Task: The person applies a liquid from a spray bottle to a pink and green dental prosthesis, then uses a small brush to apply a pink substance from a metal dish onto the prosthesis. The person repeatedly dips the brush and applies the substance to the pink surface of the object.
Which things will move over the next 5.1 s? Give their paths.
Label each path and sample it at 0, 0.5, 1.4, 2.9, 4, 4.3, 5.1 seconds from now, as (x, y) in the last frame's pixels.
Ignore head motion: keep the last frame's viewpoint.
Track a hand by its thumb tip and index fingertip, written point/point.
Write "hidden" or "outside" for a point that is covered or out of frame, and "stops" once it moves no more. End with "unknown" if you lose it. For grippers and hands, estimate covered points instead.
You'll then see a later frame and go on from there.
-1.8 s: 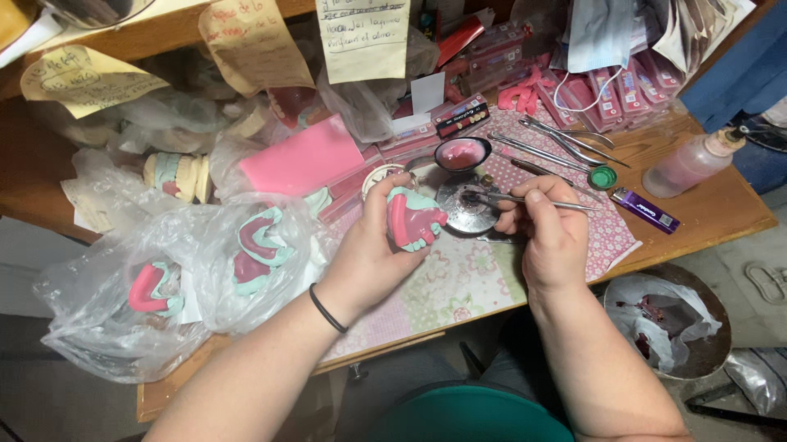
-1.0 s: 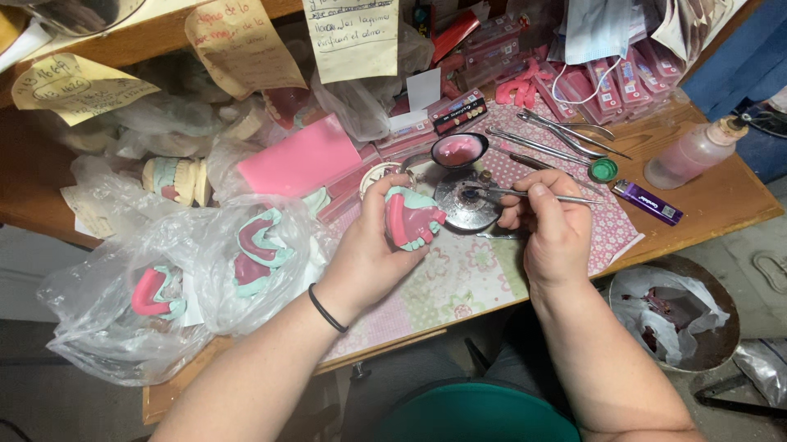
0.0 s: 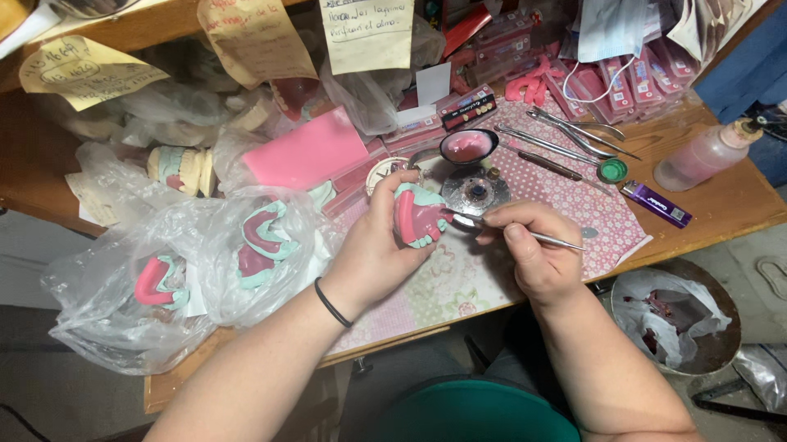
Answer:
slim metal wax spatula: (514, 230) (514, 233) (514, 235) (544, 172) (505, 235) (524, 222) (539, 199)
left hand: (433, 247)/(416, 178) (431, 247)/(414, 177) (431, 247)/(415, 174) (434, 243)/(409, 176) (419, 244)/(408, 172) (423, 242)/(405, 172) (426, 240)/(401, 168)
right hand: (509, 227)/(490, 223) (508, 226)/(490, 226) (505, 226)/(486, 226) (544, 161)/(533, 161) (497, 236)/(487, 230) (530, 221)/(502, 213) (538, 187)/(521, 187)

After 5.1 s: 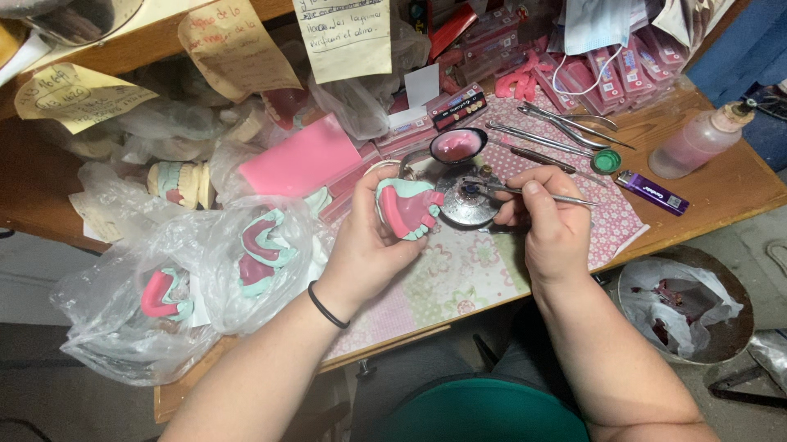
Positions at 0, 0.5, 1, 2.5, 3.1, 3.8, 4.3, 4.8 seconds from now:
slim metal wax spatula: (530, 194) (529, 193) (527, 196) (495, 246) (490, 248) (498, 247) (493, 246) (534, 179)
right hand: (529, 183)/(512, 183) (530, 184)/(514, 183) (530, 186)/(515, 186) (479, 243)/(460, 234) (476, 246)/(457, 237) (484, 244)/(466, 238) (475, 243)/(458, 234) (534, 175)/(527, 169)

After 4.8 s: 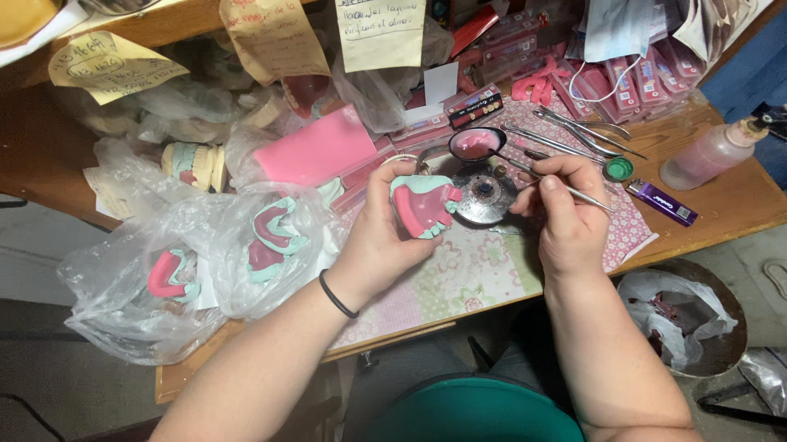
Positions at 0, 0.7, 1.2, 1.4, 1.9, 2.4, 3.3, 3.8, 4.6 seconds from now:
slim metal wax spatula: (550, 182) (552, 192) (546, 192) (551, 190) (545, 167) (521, 214) (537, 195) (541, 194) (545, 195)
left hand: (437, 240)/(412, 169) (425, 240)/(396, 183) (445, 251)/(436, 161) (447, 246)/(424, 163) (441, 248)/(421, 169) (426, 247)/(423, 180) (428, 237)/(412, 162) stops
right hand: (550, 178)/(543, 172) (560, 181)/(544, 181) (549, 180)/(536, 181) (556, 178)/(542, 179) (545, 154)/(536, 156) (522, 210)/(509, 209) (536, 184)/(523, 185) (545, 183)/(531, 185) (548, 183)/(534, 183)

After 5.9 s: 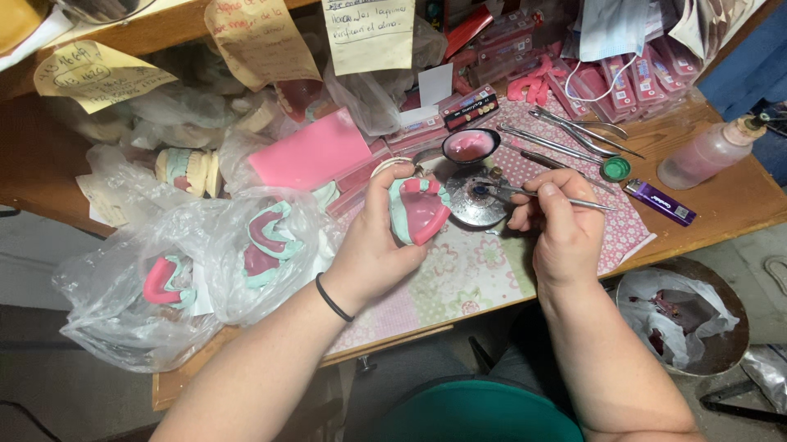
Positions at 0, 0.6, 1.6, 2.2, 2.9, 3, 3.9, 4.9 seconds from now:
slim metal wax spatula: (541, 196) (541, 197) (516, 230) (513, 234) (516, 235) (516, 232) (514, 242) (518, 231)
right hand: (545, 186)/(531, 186) (545, 185)/(532, 186) (514, 226)/(498, 225) (506, 233)/(492, 234) (509, 232)/(493, 232) (511, 228)/(494, 228) (501, 239)/(487, 236) (516, 228)/(499, 224)

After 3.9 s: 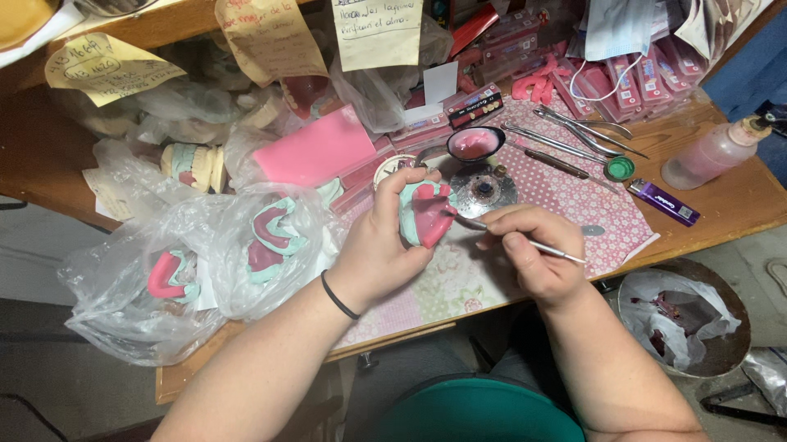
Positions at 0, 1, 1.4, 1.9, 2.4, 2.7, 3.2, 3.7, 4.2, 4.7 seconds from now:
green dental cast with pink wax: (425, 214) (426, 213) (425, 214) (417, 200) stops
slim metal wax spatula: (518, 239) (522, 229) (516, 239) (546, 168) (523, 218) (498, 233) (499, 238) (494, 224) (478, 234) (549, 175)
left hand: (424, 244)/(422, 173) (423, 241)/(419, 173) (425, 242)/(420, 174) (431, 242)/(407, 166) (422, 238)/(414, 175) (418, 238)/(416, 175) (419, 238)/(412, 168) (441, 241)/(411, 157) (438, 247)/(420, 169) (433, 241)/(415, 166)
right hand: (505, 237)/(490, 234) (520, 226)/(503, 222) (499, 238)/(488, 234) (545, 157)/(536, 158) (506, 216)/(499, 214) (487, 237)/(483, 231) (492, 242)/(486, 235) (485, 263)/(469, 232) (464, 257)/(455, 233) (546, 167)/(540, 158)

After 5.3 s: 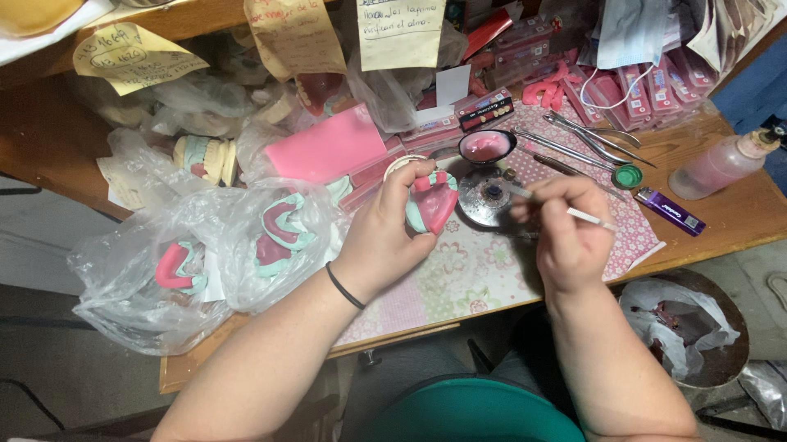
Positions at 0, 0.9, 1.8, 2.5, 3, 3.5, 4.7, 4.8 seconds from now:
slim metal wax spatula: (553, 206) (502, 248) (515, 238) (549, 198) stops
right hand: (545, 202)/(535, 197) (497, 251)/(488, 246) (503, 238)/(493, 233) (549, 192)/(542, 192) (554, 194)/(547, 192) stops

